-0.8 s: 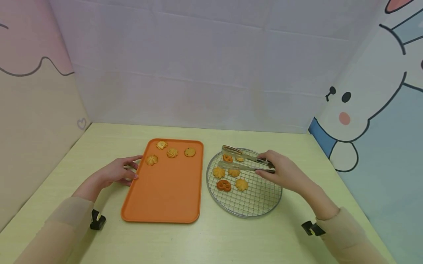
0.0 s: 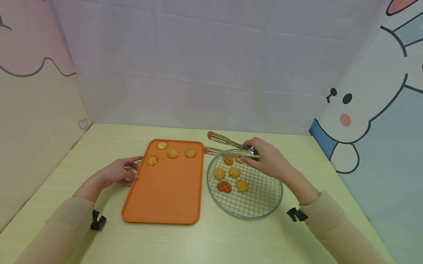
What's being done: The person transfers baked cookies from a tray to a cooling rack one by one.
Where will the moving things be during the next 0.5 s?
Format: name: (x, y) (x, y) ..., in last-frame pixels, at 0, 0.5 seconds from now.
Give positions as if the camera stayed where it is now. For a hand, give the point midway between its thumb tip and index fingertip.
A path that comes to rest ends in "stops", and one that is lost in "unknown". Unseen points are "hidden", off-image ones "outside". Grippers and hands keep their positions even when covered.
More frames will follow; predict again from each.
metal tongs: (232, 147) (221, 144)
right hand: (241, 153) (228, 148)

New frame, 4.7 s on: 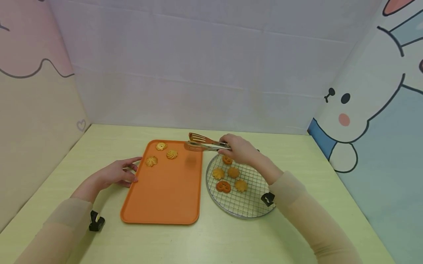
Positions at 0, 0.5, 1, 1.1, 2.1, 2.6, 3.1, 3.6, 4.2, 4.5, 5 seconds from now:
metal tongs: (211, 144) (219, 141) (230, 137) (236, 137) (274, 150) (278, 160) (275, 165) (270, 166) stops
round golden cookie: (190, 144) (197, 138) (207, 131) (211, 132) (249, 141) (256, 151) (254, 156) (250, 162) (248, 165) stops
right hand: (218, 147) (227, 145) (241, 143) (246, 144) (283, 159) (287, 168) (282, 170) (278, 171) stops

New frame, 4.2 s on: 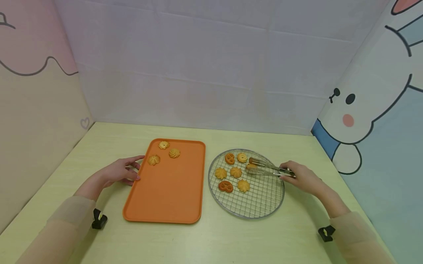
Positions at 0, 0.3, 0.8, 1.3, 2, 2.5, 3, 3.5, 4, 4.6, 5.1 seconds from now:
metal tongs: (272, 169) (271, 170) (273, 169) (274, 163) (266, 152) (254, 147) (240, 141) (222, 140) (206, 144) (197, 149) (197, 152)
right hand: (280, 173) (279, 174) (280, 174) (281, 169) (276, 158) (264, 154) (250, 149) (232, 147) (214, 150) (204, 152) (202, 153)

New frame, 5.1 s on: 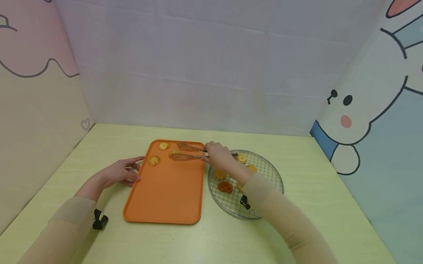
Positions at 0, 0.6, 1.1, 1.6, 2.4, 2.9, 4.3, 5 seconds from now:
metal tongs: (197, 153) (195, 155) (191, 155) (190, 155) (196, 154) (199, 153) (227, 148) (258, 159)
swirl-ridged golden cookie: (174, 153) (174, 153) (174, 153) (174, 153) (176, 152) (179, 150) (206, 142) (232, 150)
right hand: (202, 155) (197, 158) (194, 161) (194, 160) (199, 159) (203, 157) (237, 155) (266, 166)

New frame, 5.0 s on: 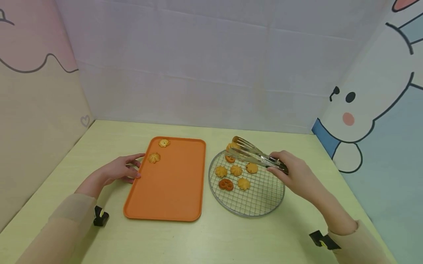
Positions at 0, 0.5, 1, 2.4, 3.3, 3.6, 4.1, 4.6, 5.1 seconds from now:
metal tongs: (258, 156) (272, 164) (279, 174) (281, 182) (277, 175) (272, 169) (262, 161) (248, 151) (228, 146)
swirl-ridged golden cookie: (233, 147) (248, 155) (253, 167) (259, 181) stops
right hand: (267, 164) (281, 172) (287, 180) (289, 187) (284, 178) (280, 173) (271, 165) (256, 154) (235, 148)

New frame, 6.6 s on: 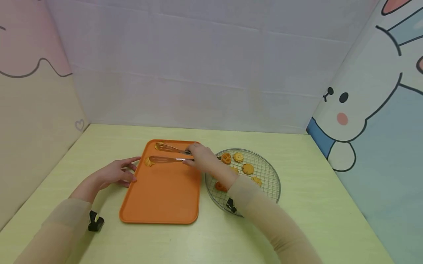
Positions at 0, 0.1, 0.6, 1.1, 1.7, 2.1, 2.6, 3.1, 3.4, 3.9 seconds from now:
metal tongs: (178, 155) (177, 155) (171, 159) (168, 159) (168, 159) (168, 157) (172, 156) (176, 154) (182, 149) (191, 142)
flower-shaped golden cookie: (150, 161) (150, 161) (150, 161) (150, 161) (149, 159) (149, 156) (151, 156) (155, 153) (160, 148) (170, 140)
right hand: (183, 157) (182, 158) (176, 161) (172, 161) (172, 161) (172, 160) (176, 159) (180, 157) (185, 153) (196, 146)

